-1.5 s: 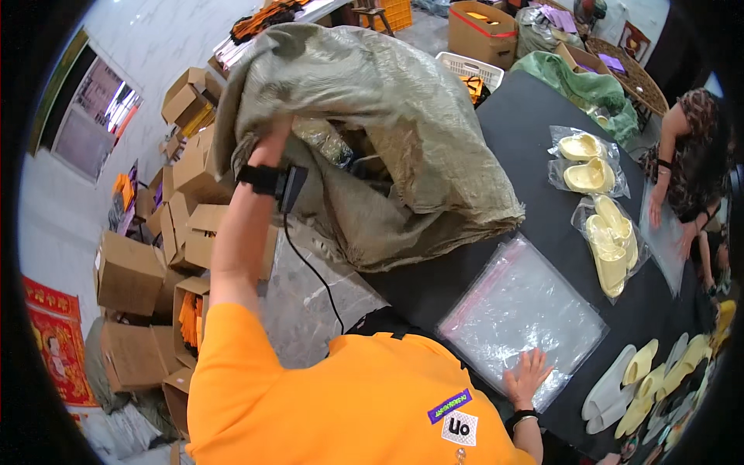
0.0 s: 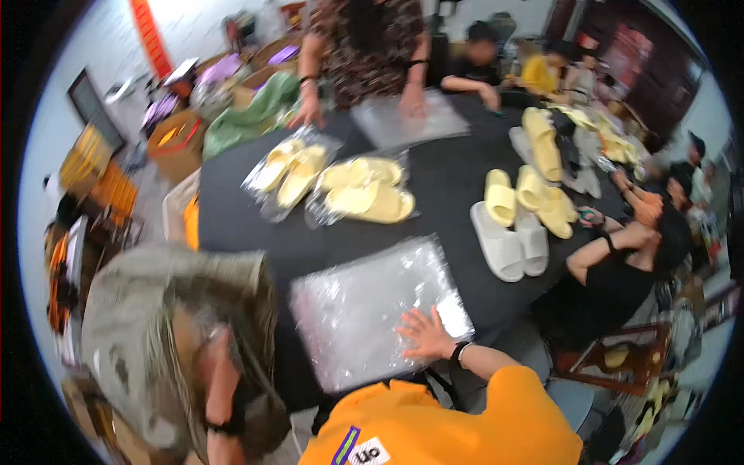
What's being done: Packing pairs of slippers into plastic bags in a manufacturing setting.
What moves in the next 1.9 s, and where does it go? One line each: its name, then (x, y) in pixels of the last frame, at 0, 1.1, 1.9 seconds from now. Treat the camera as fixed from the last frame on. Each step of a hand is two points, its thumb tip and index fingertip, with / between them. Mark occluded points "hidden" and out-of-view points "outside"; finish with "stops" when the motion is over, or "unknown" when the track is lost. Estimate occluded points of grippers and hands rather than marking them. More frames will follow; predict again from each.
pair of yellow slippers in clear plastic bag: (200, 346) (266, 344) (288, 315)
left hand: (222, 353)/(224, 329) (301, 355)/(295, 330) (265, 309)/(260, 275)

